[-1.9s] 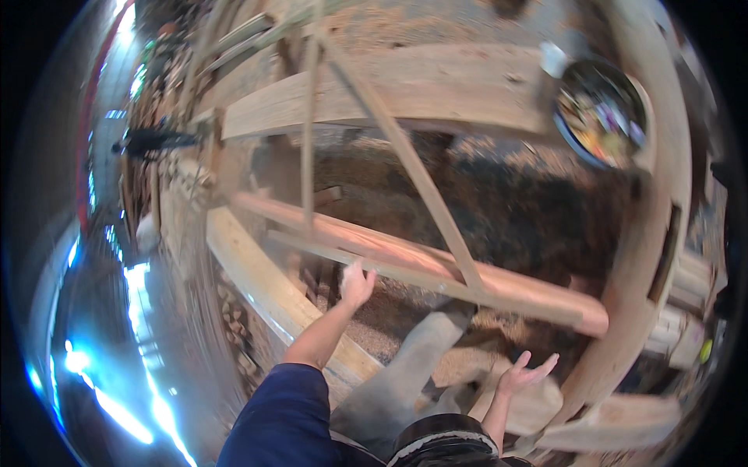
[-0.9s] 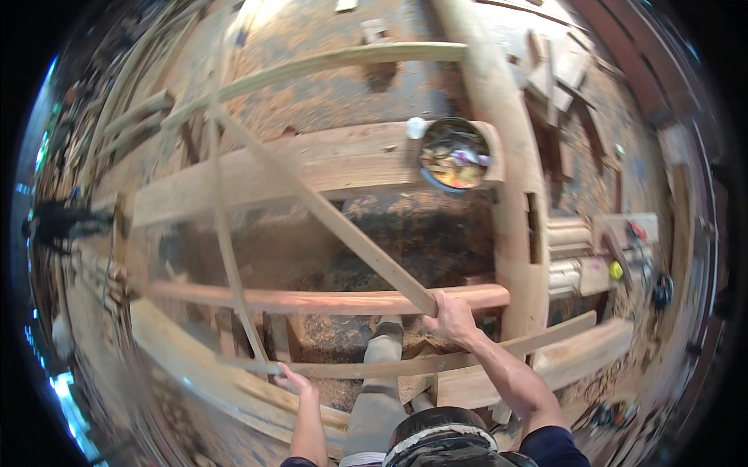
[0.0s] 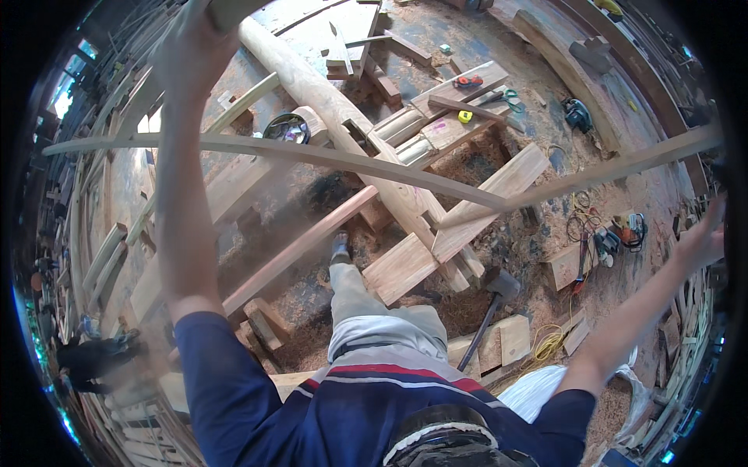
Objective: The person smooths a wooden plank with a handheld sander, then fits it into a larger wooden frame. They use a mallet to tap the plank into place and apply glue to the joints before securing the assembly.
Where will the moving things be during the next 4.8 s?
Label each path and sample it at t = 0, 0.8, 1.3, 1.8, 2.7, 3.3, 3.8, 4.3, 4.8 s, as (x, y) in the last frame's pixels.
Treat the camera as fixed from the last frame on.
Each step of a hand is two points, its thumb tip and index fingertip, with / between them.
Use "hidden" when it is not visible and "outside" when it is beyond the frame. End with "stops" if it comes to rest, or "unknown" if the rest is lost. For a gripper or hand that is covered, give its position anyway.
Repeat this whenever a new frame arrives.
triangular wooden batten template: (339, 160) (334, 155) (357, 162) (364, 164) (374, 175) (389, 171) (389, 169) (383, 160) (388, 162)
left hand: (238, 11)/(217, 2) (394, 107)/(387, 99) (391, 114)/(386, 107) (391, 117)/(386, 110) (364, 180)/(377, 163) (377, 171)/(385, 162) (379, 172)/(389, 160) (391, 188)/(394, 166) (393, 186)/(397, 167)

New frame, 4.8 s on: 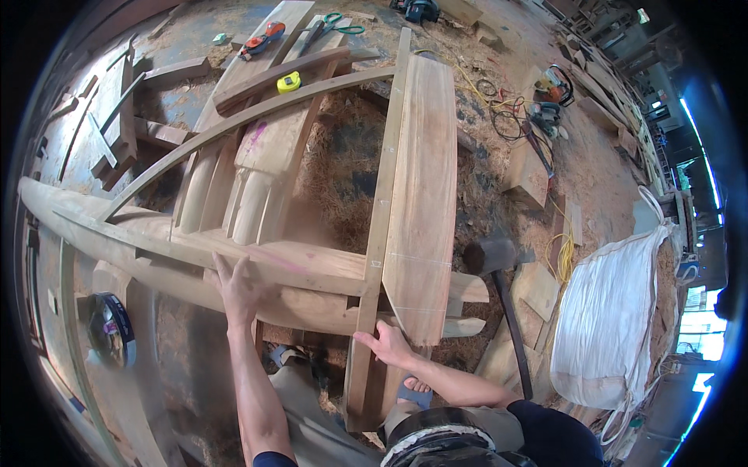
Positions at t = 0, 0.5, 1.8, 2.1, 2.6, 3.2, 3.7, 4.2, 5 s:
triangular wooden batten template: (228, 262) (212, 250) (233, 262) (234, 265) (235, 271) (250, 258) (258, 261) (258, 259) (233, 261)
right hand: (355, 335)/(370, 334) (369, 327)/(372, 327) (361, 336)/(369, 333) (359, 339)/(371, 337) (357, 339)/(372, 340) (374, 341)/(380, 336) (371, 342)/(380, 335) (374, 341)/(380, 337) (372, 327)/(378, 334)

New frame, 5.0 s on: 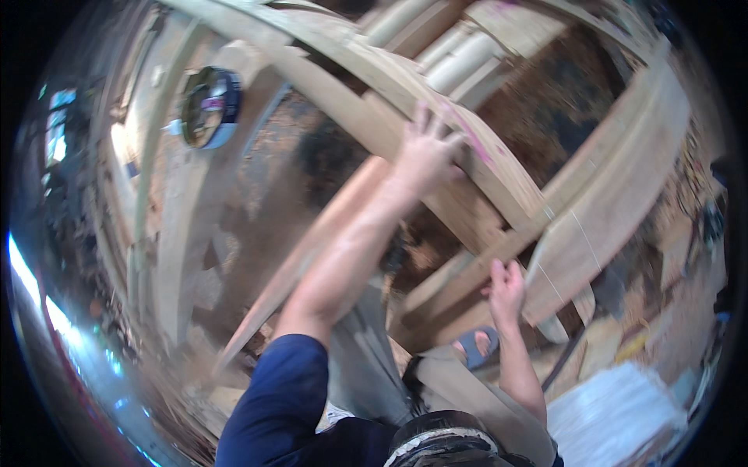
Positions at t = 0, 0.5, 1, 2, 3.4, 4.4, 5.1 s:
triangular wooden batten template: (409, 99) (392, 89) (381, 78) (379, 70) (394, 87) (401, 101) (409, 108)

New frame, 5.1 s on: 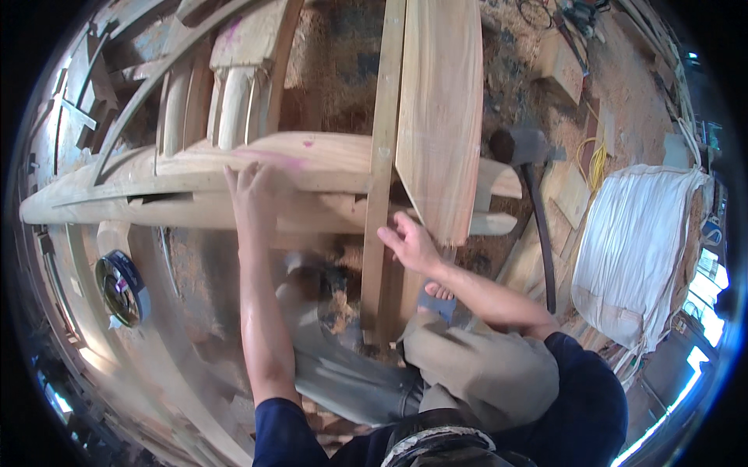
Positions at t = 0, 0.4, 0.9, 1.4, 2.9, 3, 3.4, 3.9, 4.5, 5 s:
triangular wooden batten template: (222, 182) (227, 178) (201, 186) (173, 189) (115, 154) (114, 149) (114, 146) (108, 214) (109, 268) (94, 219)
large wooden mallet with dark handle: (526, 167) (526, 167) (526, 167) (526, 167) (526, 167) (526, 167) (526, 167) (529, 157) (526, 163) (581, 150)
left hand: (283, 191)/(270, 165) (276, 186)/(261, 163) (251, 197)/(239, 173) (227, 215)/(217, 188) (269, 92)/(247, 85) (267, 86)/(245, 79) (189, 111)/(177, 109) (40, 323)/(51, 320) (67, 390)/(75, 379) (105, 349)/(117, 338)
right hand: (380, 232)/(389, 229) (410, 239)/(403, 236) (449, 164)/(466, 144) (436, 168)/(458, 142) (423, 183)/(449, 154) (423, 182)/(449, 154) (417, 188)/(444, 156) (525, 188)/(540, 183) (529, 188)/(536, 193) (625, 219)/(623, 220)

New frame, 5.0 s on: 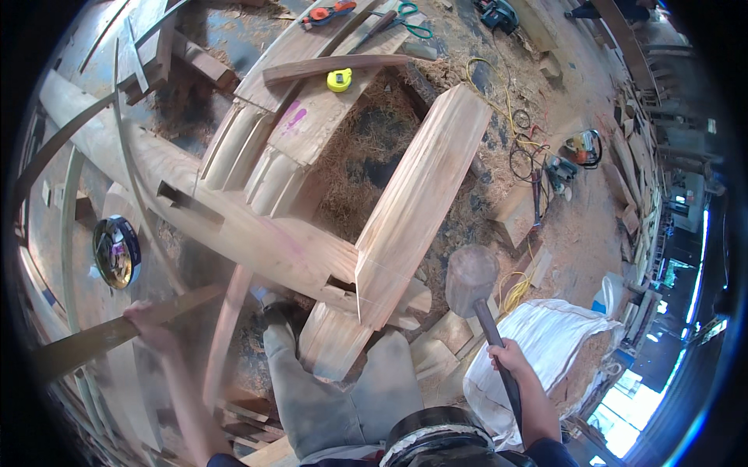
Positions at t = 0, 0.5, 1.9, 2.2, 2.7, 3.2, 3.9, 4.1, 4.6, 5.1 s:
triangular wooden batten template: (140, 210) (147, 215) (178, 270) (177, 273) (173, 278) (179, 278) (162, 264) (168, 259) (161, 236) (161, 230)
large wooden mallet with dark handle: (478, 299) (469, 62) (408, 11) (427, 129) (370, 167) (441, 115) (444, 329) (429, 373) (372, 389) (378, 389)
left hand: (122, 314)/(133, 309) (136, 306)/(148, 302) (133, 316)/(147, 307) (134, 321)/(148, 311) (137, 319)/(151, 311) (134, 315)/(148, 308) (135, 315)/(148, 308) (129, 311)/(144, 303) (122, 313)/(137, 304) (119, 309)/(136, 298)
right hand: (487, 349)/(488, 348) (516, 164)/(518, 164) (439, 68)/(459, 83) (460, 158)/(481, 169) (417, 223)/(434, 238) (455, 146)/(475, 166) (455, 377)/(462, 388) (444, 408)/(452, 416) (386, 424)/(395, 423) (385, 428)/(395, 426)

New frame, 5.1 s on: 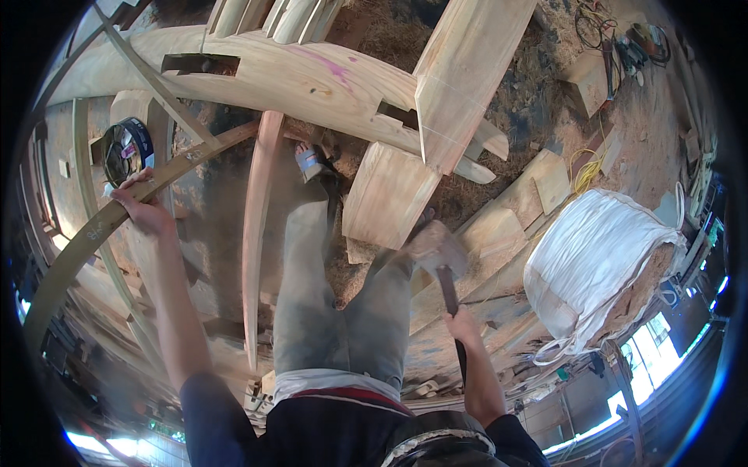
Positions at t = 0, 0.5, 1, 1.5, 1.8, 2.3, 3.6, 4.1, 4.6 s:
triangular wooden batten template: (158, 88) (142, 85) (120, 55) (100, 160) (176, 108) (253, 80) (268, 66) (255, 72) (255, 66)
large wooden mallet with dark handle: (442, 264) (466, 224) (477, 200) (484, 208) stops
left hand: (112, 197)/(132, 179) (82, 165)/(107, 160) (86, 119)/(86, 114) (245, 58)/(231, 67) (463, 129)/(416, 79) (260, 53)/(267, 62) (240, 50)/(244, 66) (231, 60)/(232, 81) (236, 53)/(236, 71)
right hand: (448, 314)/(459, 313) (480, 260)/(486, 255) (509, 286)/(520, 274) (305, 243)/(320, 197) (333, 181)/(358, 162) (485, 183)/(505, 182) (428, 84)/(443, 95) (389, 116)/(413, 126) (386, 137)/(404, 132)

